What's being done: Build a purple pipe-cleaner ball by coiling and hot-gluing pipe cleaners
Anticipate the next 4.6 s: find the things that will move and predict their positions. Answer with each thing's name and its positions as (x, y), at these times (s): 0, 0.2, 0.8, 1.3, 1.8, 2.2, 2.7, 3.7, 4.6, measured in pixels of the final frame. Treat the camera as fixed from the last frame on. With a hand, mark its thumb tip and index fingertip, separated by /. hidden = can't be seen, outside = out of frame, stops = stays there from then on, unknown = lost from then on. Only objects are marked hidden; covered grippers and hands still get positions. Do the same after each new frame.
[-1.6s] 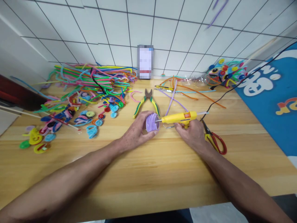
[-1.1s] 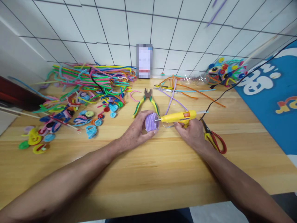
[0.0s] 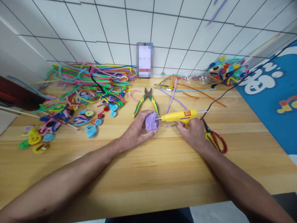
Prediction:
yellow hot glue gun: (182, 116) (182, 117) (182, 116) (183, 116) (182, 117) (182, 117) (183, 116) hidden (208, 109)

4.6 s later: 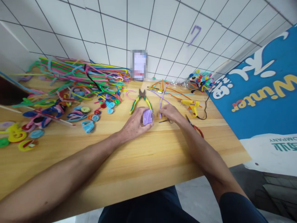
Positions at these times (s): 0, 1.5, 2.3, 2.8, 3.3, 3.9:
purple pipe cleaner: (161, 99) (162, 85) (166, 88) (167, 86) (158, 94) (156, 100)
right hand: (159, 113)/(162, 115) (150, 110)/(156, 114) (150, 112)/(157, 115) (150, 112)/(157, 116) (150, 112)/(155, 116) (156, 114)/(155, 108)

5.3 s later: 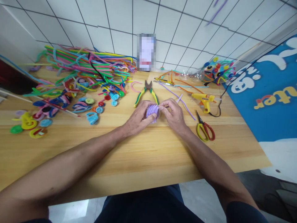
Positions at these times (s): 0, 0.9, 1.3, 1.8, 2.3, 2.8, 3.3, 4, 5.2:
purple pipe cleaner: (173, 103) (167, 96) (173, 100) (175, 101) (175, 102) stops
right hand: (159, 106)/(160, 109) (161, 108)/(161, 101) (157, 108)/(158, 109) (157, 107)/(159, 111) (159, 108)/(158, 110) (160, 107)/(161, 109) (160, 108)/(157, 109) stops

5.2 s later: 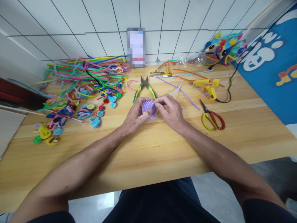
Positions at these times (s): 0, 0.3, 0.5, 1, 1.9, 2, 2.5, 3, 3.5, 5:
purple pipe cleaner: (172, 96) (172, 96) (172, 96) (164, 91) stops
left hand: (152, 111)/(150, 102) (152, 111)/(150, 101) (152, 110)/(149, 101) (149, 108)/(146, 99) (148, 107)/(146, 99) (148, 107)/(146, 99) (146, 105)/(146, 99) (147, 106)/(147, 100) (148, 108)/(147, 99) (150, 108)/(147, 100)
right hand: (155, 103)/(154, 105) (155, 103)/(154, 105) (155, 104)/(152, 104) (153, 109)/(151, 103) (153, 113)/(148, 112) (152, 112)/(150, 110) (148, 115)/(147, 101) (148, 114)/(147, 101) (148, 114)/(148, 100) (152, 112)/(151, 102)

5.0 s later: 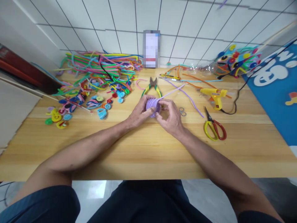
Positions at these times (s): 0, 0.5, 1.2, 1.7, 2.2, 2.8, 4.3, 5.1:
purple pipe cleaner: (172, 92) (170, 91) (167, 90) (169, 91) (173, 92) (172, 97) (173, 99) (173, 96)
left hand: (156, 108)/(154, 100) (152, 108)/(153, 100) (157, 112)/(155, 102) (157, 113)/(154, 102) (157, 113)/(155, 101) (158, 117)/(159, 104) (157, 115)/(159, 105) (155, 109)/(155, 102)
right hand: (157, 112)/(157, 103) (156, 113)/(157, 103) (159, 113)/(161, 98) (158, 112)/(155, 102) (158, 110)/(156, 100) (162, 104)/(161, 106) (161, 105)/(161, 107) (162, 107)/(161, 103)

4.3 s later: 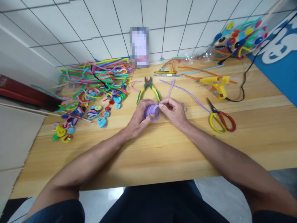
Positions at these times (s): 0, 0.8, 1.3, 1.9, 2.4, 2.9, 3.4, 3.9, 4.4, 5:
purple pipe cleaner: (169, 97) (169, 94) (167, 95) (165, 96) (162, 97) (160, 97) (161, 96) (165, 94) (162, 85) (177, 84)
left hand: (155, 116)/(156, 105) (151, 110)/(151, 103) (151, 110)/(152, 103) (149, 108)/(152, 103) (149, 108)/(153, 103) (149, 107)/(153, 104) (149, 106)/(152, 104) (154, 116)/(153, 103) (158, 118)/(158, 103) (159, 119)/(158, 103)
right hand: (158, 105)/(159, 107) (158, 107)/(158, 103) (155, 114)/(154, 117) (159, 110)/(157, 109) (155, 108)/(156, 111) (185, 102)/(185, 101) (176, 107)/(179, 105) (152, 121)/(156, 103) (161, 108)/(157, 99) (162, 101)/(168, 100)

